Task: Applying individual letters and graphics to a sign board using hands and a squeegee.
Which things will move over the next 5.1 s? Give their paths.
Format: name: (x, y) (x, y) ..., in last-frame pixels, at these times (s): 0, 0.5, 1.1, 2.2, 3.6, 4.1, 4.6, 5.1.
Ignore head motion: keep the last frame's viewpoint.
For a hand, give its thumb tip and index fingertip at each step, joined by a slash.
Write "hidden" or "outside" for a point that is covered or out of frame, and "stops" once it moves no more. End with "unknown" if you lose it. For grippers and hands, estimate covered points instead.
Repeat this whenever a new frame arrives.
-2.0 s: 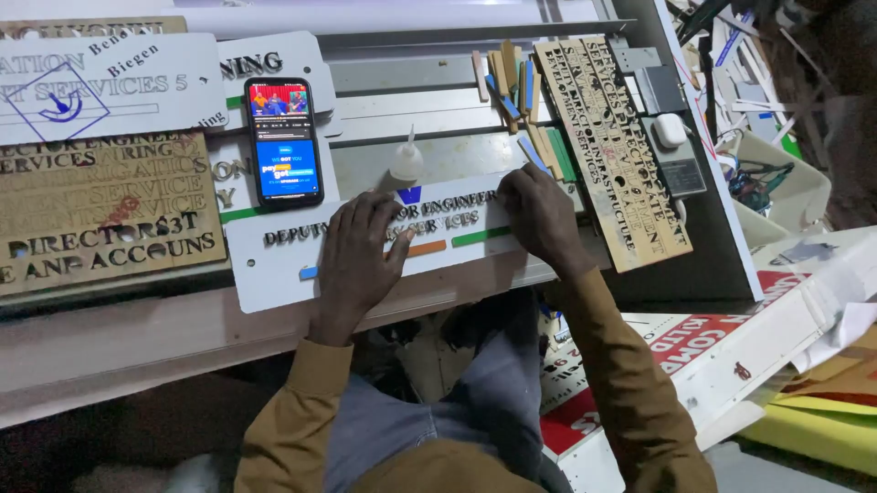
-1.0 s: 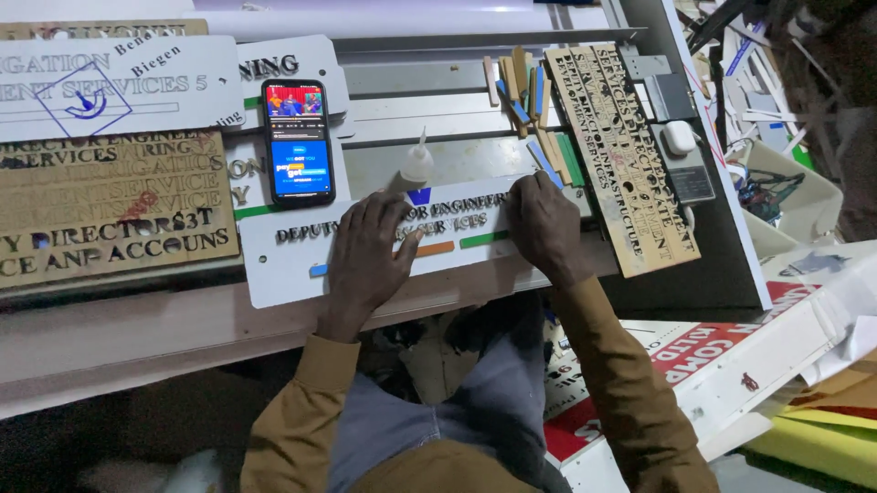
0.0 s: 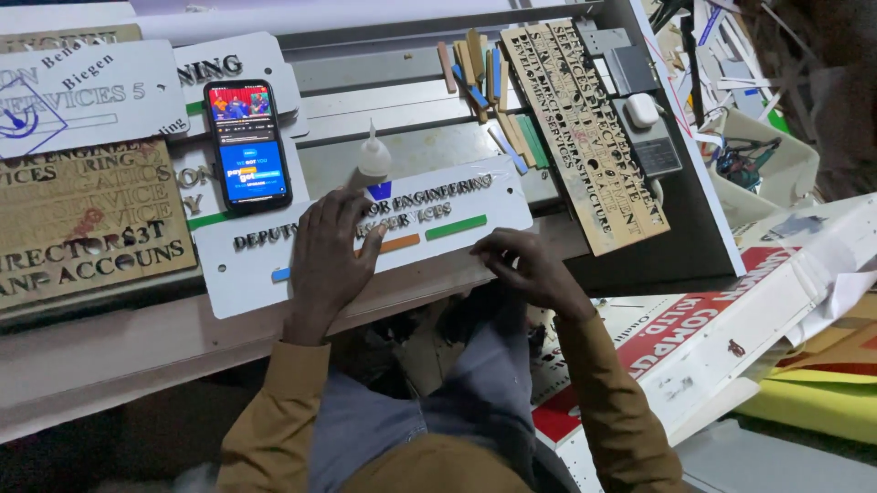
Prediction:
small thin metal blade: (477, 252) (484, 245) (476, 184) hidden hidden hidden hidden hidden
left hand: (383, 227)/(369, 209) (384, 228)/(369, 211) (384, 229)/(369, 211) (383, 229)/(369, 209) (471, 216)/(457, 188) stops
right hand: (486, 258)/(471, 253) (494, 248)/(481, 239) (487, 182)/(478, 182) (485, 177)/(478, 184) (480, 174)/(477, 183) (481, 177)/(479, 183) (481, 181)/(482, 178) (483, 179)/(486, 174)

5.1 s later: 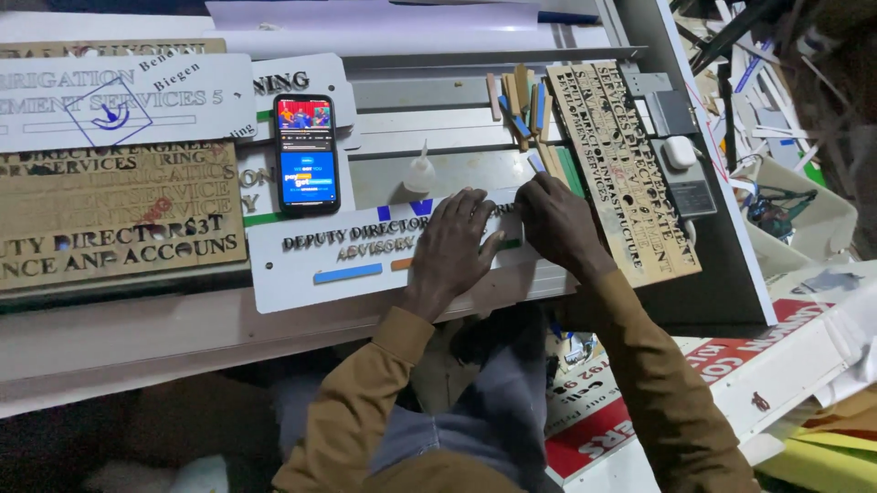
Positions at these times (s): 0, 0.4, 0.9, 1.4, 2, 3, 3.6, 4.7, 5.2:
small thin metal blade: hidden hidden (533, 206) (526, 227) (521, 217) (518, 206) (511, 207) (522, 211) hidden
right hand: (518, 205)/(521, 200) (523, 201)/(524, 196) (535, 204)/(537, 204) (531, 224)/(527, 220) (525, 225)/(516, 213) (524, 200)/(524, 200) (515, 202)/(520, 203) (528, 211)/(524, 203) (525, 208)/(523, 205)

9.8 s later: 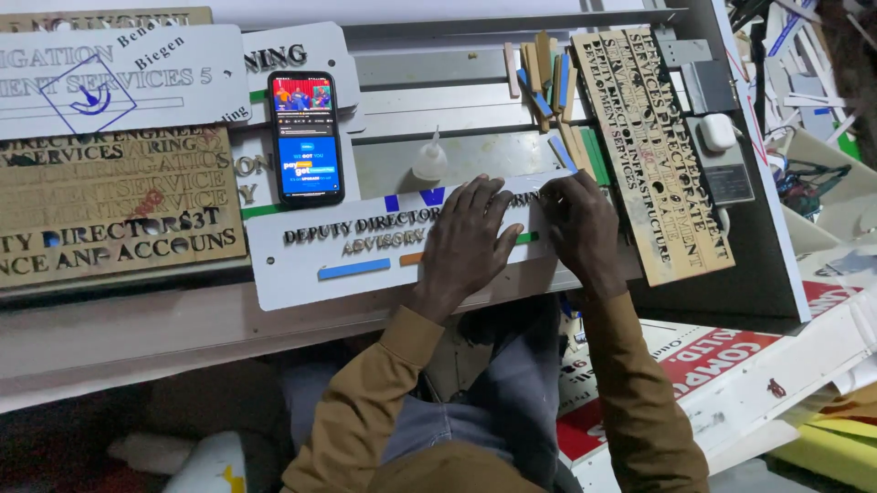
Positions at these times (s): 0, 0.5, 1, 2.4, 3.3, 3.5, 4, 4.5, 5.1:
small thin metal blade: hidden hidden hidden hidden (553, 211) (556, 214) (562, 223) (543, 196) hidden
right hand: (543, 201)/(543, 194) (545, 203)/(546, 194) (541, 198)/(542, 188) (570, 194)/(568, 186) (566, 216)/(558, 204) (563, 219)/(560, 223) (567, 231)/(558, 215) (554, 199)/(549, 193) (554, 195)/(553, 195)

